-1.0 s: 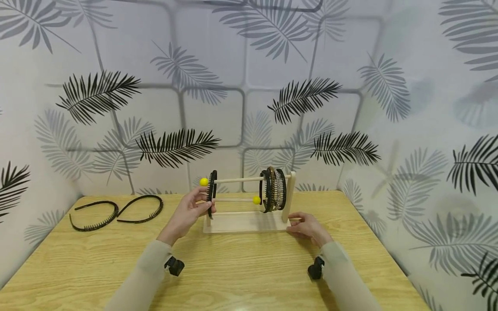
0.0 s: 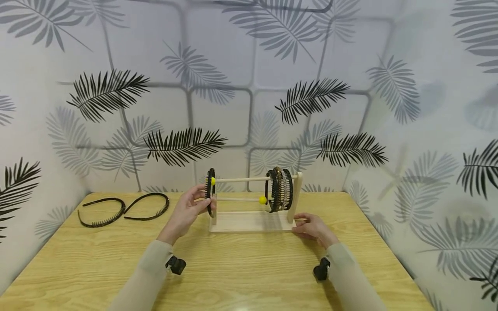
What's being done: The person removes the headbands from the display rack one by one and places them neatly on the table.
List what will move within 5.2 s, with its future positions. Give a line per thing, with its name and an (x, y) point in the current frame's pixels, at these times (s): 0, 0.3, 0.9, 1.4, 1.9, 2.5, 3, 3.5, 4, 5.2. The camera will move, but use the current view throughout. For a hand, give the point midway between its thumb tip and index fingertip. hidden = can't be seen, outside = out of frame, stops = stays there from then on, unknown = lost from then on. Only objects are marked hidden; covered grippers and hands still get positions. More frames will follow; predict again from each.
black toothed headband: (210, 190) (205, 189) (198, 186) (196, 190) (197, 194) (199, 198) (197, 201) (195, 202) (194, 205) (192, 205)
left hand: (216, 190) (212, 188) (209, 187) (209, 193) (209, 196) (211, 198) (208, 201) (207, 201) (206, 199) (215, 195)

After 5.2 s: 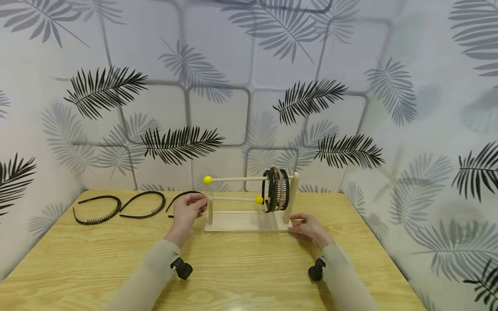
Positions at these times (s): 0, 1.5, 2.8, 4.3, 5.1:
brown toothed headband: (275, 187) (275, 187) (275, 187) (259, 207) (249, 213)
black toothed headband: (270, 191) (270, 191) (270, 190) (254, 187) (251, 187)
left hand: (212, 195) (247, 199) (271, 196) (263, 192) (258, 191)

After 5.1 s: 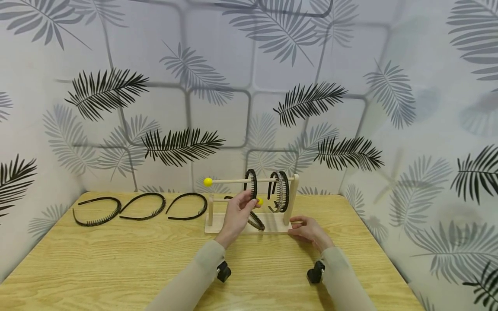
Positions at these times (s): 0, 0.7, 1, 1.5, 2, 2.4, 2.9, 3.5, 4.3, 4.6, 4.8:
brown toothed headband: (249, 215) (248, 217) (247, 217) (250, 228) (247, 234) (246, 234) (245, 233) (257, 230) (251, 228) (238, 231) (230, 233)
left hand: (258, 193) (255, 192) (254, 194) (251, 203) (260, 237) (260, 242) (260, 243) (254, 237) (241, 232) (229, 234) (221, 237)

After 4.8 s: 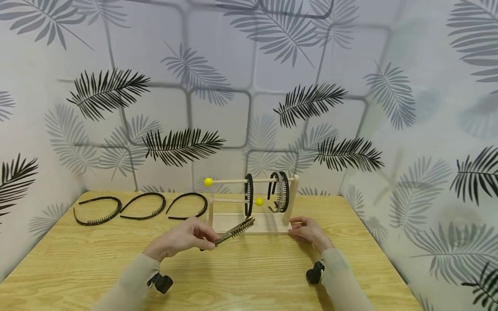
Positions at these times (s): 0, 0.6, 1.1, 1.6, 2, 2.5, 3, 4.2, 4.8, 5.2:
brown toothed headband: (230, 232) (205, 230) (180, 228) (158, 230) (144, 229) (137, 231) (119, 232) (75, 249) stops
left hand: (222, 237) (197, 236) (176, 236) (161, 236) (148, 236) (142, 237) (125, 239) (81, 262) (79, 256) (90, 247)

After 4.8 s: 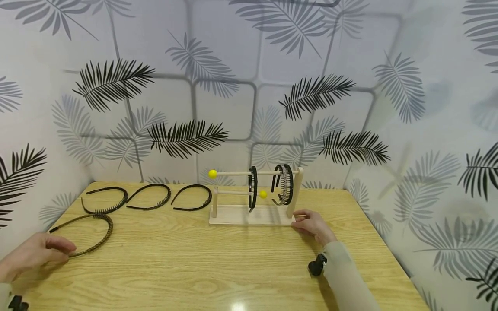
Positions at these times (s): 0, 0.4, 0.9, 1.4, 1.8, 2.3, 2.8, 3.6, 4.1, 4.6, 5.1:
left hand: (88, 244) (98, 236) (121, 219) (141, 207) (152, 205) (167, 203) (179, 197) (211, 194) (227, 192) (245, 193) (254, 187)

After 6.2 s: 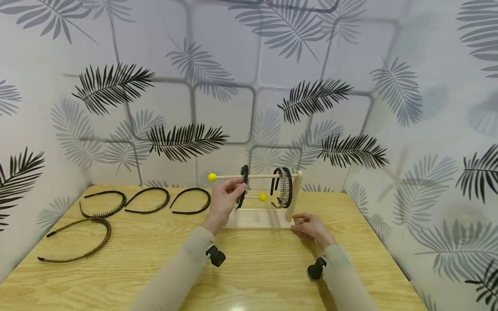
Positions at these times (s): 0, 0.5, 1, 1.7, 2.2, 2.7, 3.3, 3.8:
black toothed headband: (244, 186) (229, 184) (220, 185) (203, 181) (186, 189) (177, 199) (166, 210) (159, 224)
left hand: (247, 180) (232, 177) (222, 179) (210, 177) (198, 184) (193, 191) (187, 205) (182, 220)

